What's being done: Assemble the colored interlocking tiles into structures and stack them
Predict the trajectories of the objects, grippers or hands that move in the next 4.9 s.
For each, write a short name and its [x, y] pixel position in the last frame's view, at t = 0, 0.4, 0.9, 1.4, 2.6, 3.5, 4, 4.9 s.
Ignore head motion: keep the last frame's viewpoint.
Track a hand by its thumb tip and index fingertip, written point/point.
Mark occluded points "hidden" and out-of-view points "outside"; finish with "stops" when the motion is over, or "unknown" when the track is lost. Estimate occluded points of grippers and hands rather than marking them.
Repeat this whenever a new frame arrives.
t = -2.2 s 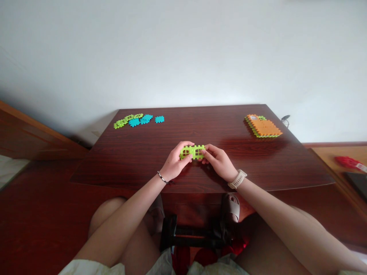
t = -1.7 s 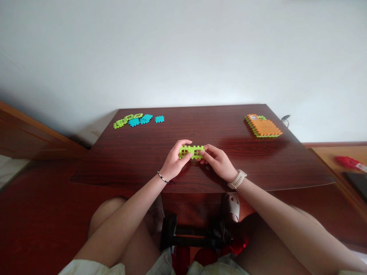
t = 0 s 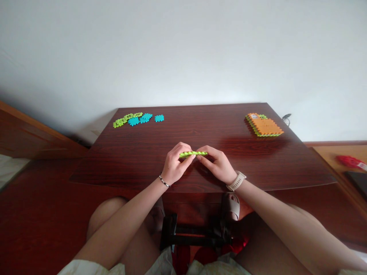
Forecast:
green window tile: [187, 154] [189, 151] [187, 152] [187, 152] [192, 158] [196, 159] [198, 160] [194, 158]
left hand: [195, 155]/[192, 156] [197, 155]/[194, 153] [194, 155]/[191, 156] [196, 157]/[193, 157] [195, 163]/[195, 154] [198, 163]/[201, 161] [197, 162]/[201, 158] [197, 163]/[200, 164]
right hand: [197, 156]/[196, 157] [201, 151]/[203, 151] [198, 154]/[200, 153] [199, 155]/[196, 145] [203, 163]/[199, 151] stops

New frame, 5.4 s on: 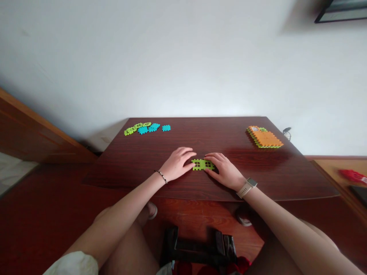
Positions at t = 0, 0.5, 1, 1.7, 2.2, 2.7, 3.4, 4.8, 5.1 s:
green window tile: [147, 125] [147, 125] [148, 124] [159, 139] [158, 139] [159, 141] [162, 144] [194, 157] [194, 157]
green window tile: [133, 129] hidden hidden [142, 143] stops
green window tile: [128, 132] [128, 132] [129, 131] [137, 146] stops
green window tile: [139, 125] [139, 125] [140, 126] [150, 139] stops
blue interlocking tile: [166, 128] [166, 128] [166, 128] [166, 128] [176, 127] [177, 135] stops
blue interlocking tile: [155, 126] [155, 126] [155, 126] [155, 126] [167, 132] [168, 138] stops
blue interlocking tile: [153, 129] [153, 129] [153, 129] [164, 143] hidden hidden [165, 144] stops
left hand: [193, 161]/[195, 154] [153, 127]/[145, 123] [151, 125]/[144, 123] [162, 142]/[154, 136] [183, 134]/[177, 127] [177, 145]/[171, 136] [163, 147]/[160, 145] [196, 157]/[196, 153] [196, 157]/[196, 154]

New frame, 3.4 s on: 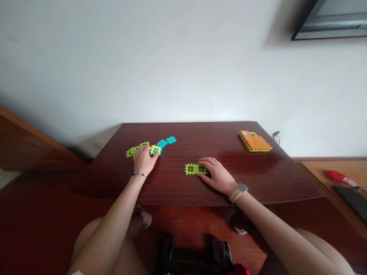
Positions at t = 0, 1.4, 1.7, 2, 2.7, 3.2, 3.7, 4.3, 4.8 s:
green window tile: [155, 150] [187, 162] stops
left hand: [157, 152]/[154, 151] [189, 163]/[189, 159] [189, 163]/[189, 159] [189, 162]/[190, 159] [189, 163]/[189, 159] [189, 163]/[190, 159] [190, 163]/[192, 159] [193, 176]/[194, 159] [191, 178]/[194, 163]

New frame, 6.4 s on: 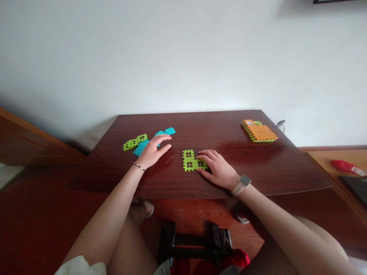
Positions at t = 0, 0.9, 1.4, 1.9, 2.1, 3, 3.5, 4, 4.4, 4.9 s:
green window tile: [134, 142] [139, 140] [175, 143] [198, 156] [197, 157] [199, 156] [199, 156] [199, 157] stops
green window tile: [142, 138] [145, 139] [149, 144] stops
left hand: [170, 145]/[172, 139] [145, 141]/[141, 134] [175, 148]/[174, 137] [196, 162]/[199, 147] [196, 164]/[200, 149] [192, 171]/[195, 157] [191, 170]/[194, 158] [190, 171]/[195, 158] stops
right hand: [198, 170]/[196, 159] [198, 170]/[195, 159] [198, 169]/[195, 159] [200, 166]/[199, 146] [200, 166]/[197, 150] [203, 163]/[199, 151] [204, 162]/[199, 151] [204, 162]/[200, 152] [204, 162]/[200, 153] [203, 163]/[199, 154]

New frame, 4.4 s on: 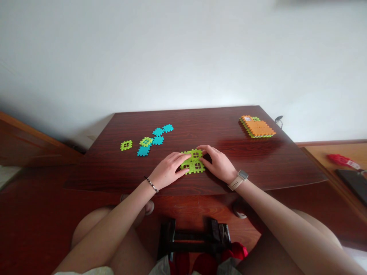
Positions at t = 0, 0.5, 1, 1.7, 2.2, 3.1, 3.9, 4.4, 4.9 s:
left hand: [188, 169]/[193, 157] [188, 170]/[192, 158] [189, 172]/[193, 157] [190, 178]/[191, 158] stops
right hand: [202, 159]/[198, 149] [201, 159]/[197, 151] [202, 159]/[196, 151] [199, 161]/[193, 152] [199, 161]/[193, 151] [196, 178]/[190, 151] [197, 177]/[192, 148] [197, 177]/[189, 155] [197, 176]/[189, 159]

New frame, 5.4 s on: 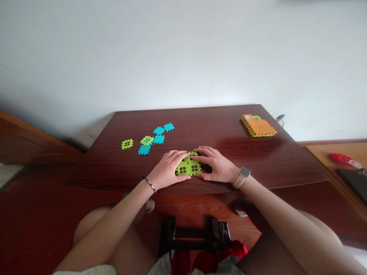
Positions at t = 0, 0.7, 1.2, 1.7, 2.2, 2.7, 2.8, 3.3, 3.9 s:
left hand: [190, 177]/[192, 155] [190, 177]/[191, 156] [190, 177]/[191, 158] [190, 177]/[191, 159] [190, 177]/[191, 159] [190, 177]/[192, 159] [190, 176]/[193, 159] [190, 176]/[192, 160] [190, 176]/[191, 163]

